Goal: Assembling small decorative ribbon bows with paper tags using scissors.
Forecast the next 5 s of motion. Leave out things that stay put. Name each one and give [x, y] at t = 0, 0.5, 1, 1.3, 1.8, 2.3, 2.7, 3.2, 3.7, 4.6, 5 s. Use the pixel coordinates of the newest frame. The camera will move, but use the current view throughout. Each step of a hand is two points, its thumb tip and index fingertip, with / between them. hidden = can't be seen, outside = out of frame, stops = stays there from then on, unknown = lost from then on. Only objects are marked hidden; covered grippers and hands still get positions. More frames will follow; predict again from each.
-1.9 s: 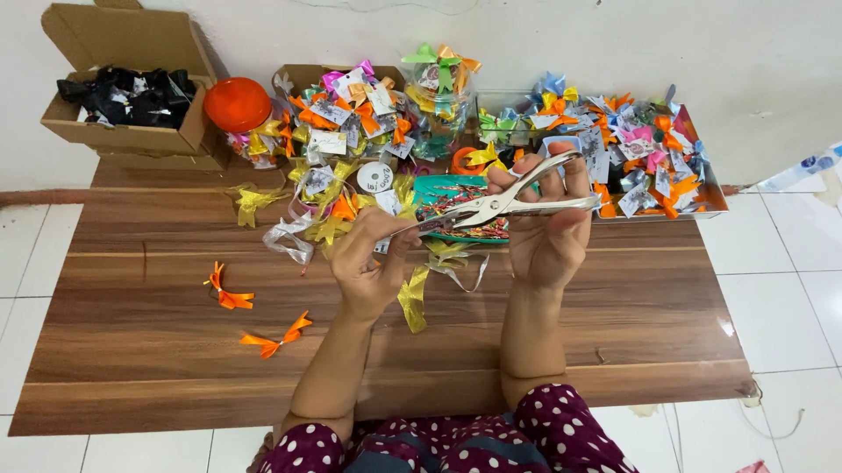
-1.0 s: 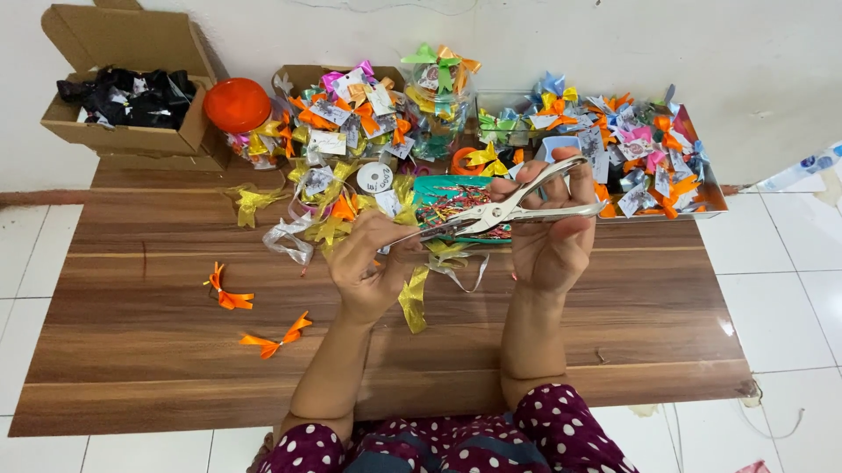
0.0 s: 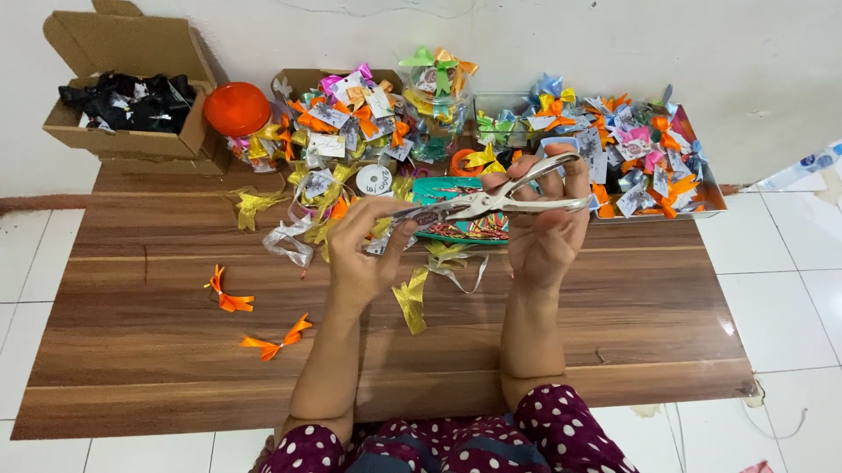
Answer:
metal hole punch pliers: [492, 202] [436, 207] [414, 226] [413, 231] [418, 213] [436, 208] [457, 215] [477, 203] [483, 193] [480, 191] [487, 191]
printed white paper tag: [418, 214] [395, 236] [389, 241] [387, 240] [394, 234] [411, 236] [408, 250] [404, 265] [401, 266] [398, 242] [406, 229]
left hand: [413, 216]/[413, 208] [446, 258]/[411, 172] [420, 267]/[412, 191] [419, 266]/[410, 211] [429, 248]/[417, 202] [444, 238]/[429, 189] [458, 240]/[450, 197] [419, 219]/[433, 185] [406, 267]/[411, 236] [394, 245]/[398, 222] [404, 225]/[400, 218]
right hand: [568, 216]/[559, 146] [423, 238]/[450, 166] [392, 251]/[407, 197] [391, 263]/[405, 202] [407, 248]/[403, 192] [426, 239]/[423, 181] [466, 242]/[443, 199] [494, 194]/[459, 184] [491, 178]/[474, 180] [483, 174]/[470, 182] [463, 177]/[457, 160]

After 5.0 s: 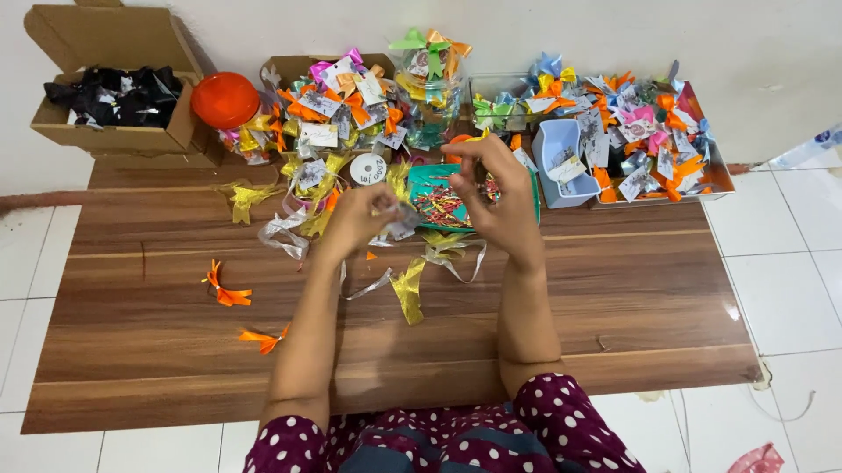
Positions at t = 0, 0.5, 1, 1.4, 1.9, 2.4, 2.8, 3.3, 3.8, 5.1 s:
metal hole punch pliers: [476, 181] [465, 183] [468, 197] [461, 198] [460, 209] [457, 215] [458, 216] hidden hidden [509, 207]
printed white paper tag: [400, 222] [421, 228] [426, 205] [426, 194] [429, 204] [428, 207] [427, 202] [419, 205] [420, 201] [435, 200]
left hand: [398, 217]/[394, 210] [417, 204]/[416, 192] [388, 192]/[434, 187] [404, 195]/[432, 197] [416, 203]/[441, 197] [423, 213]/[437, 192] [413, 205]/[434, 200] [394, 187]/[439, 189] [410, 193]/[448, 205] [429, 198]/[435, 228]
right hand: [451, 167]/[445, 150] [435, 201]/[419, 205] [434, 200]/[445, 208] [425, 184]/[424, 136] [426, 224]/[420, 170] [423, 229]/[418, 176] [434, 223]/[423, 171] [423, 218]/[412, 171] [423, 218]/[413, 171] [625, 163]/[570, 157]

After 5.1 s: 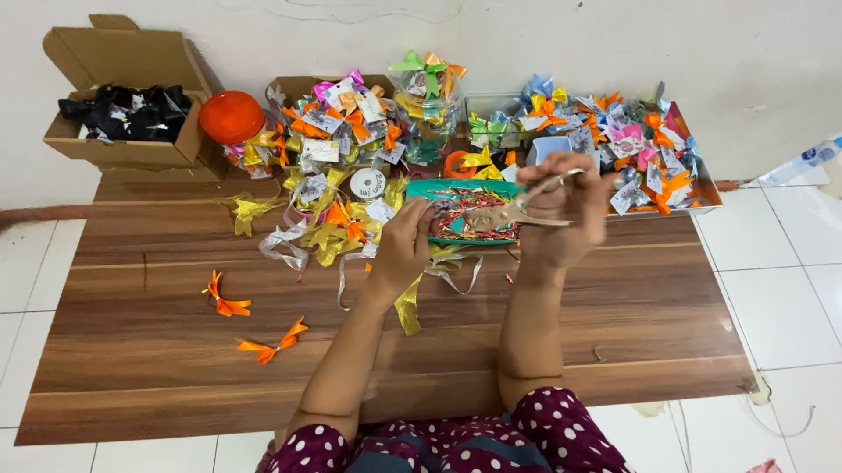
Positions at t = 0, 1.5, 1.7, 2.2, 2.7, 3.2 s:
metal hole punch pliers: [507, 214] [505, 220] [508, 221] [509, 222] [509, 223] [497, 200]
printed white paper tag: [435, 208] [450, 230] [451, 230] [454, 230] [455, 231] [449, 214]
left hand: [429, 206]/[435, 235] [445, 225]/[460, 221] [446, 226]/[459, 221] [446, 225]/[457, 223] [447, 222]/[458, 223] [447, 214]/[450, 230]
right hand: [617, 172]/[564, 166] [633, 200]/[563, 178] [636, 203]/[565, 184] [634, 205]/[565, 193] [633, 203]/[566, 193] [599, 166]/[544, 162]

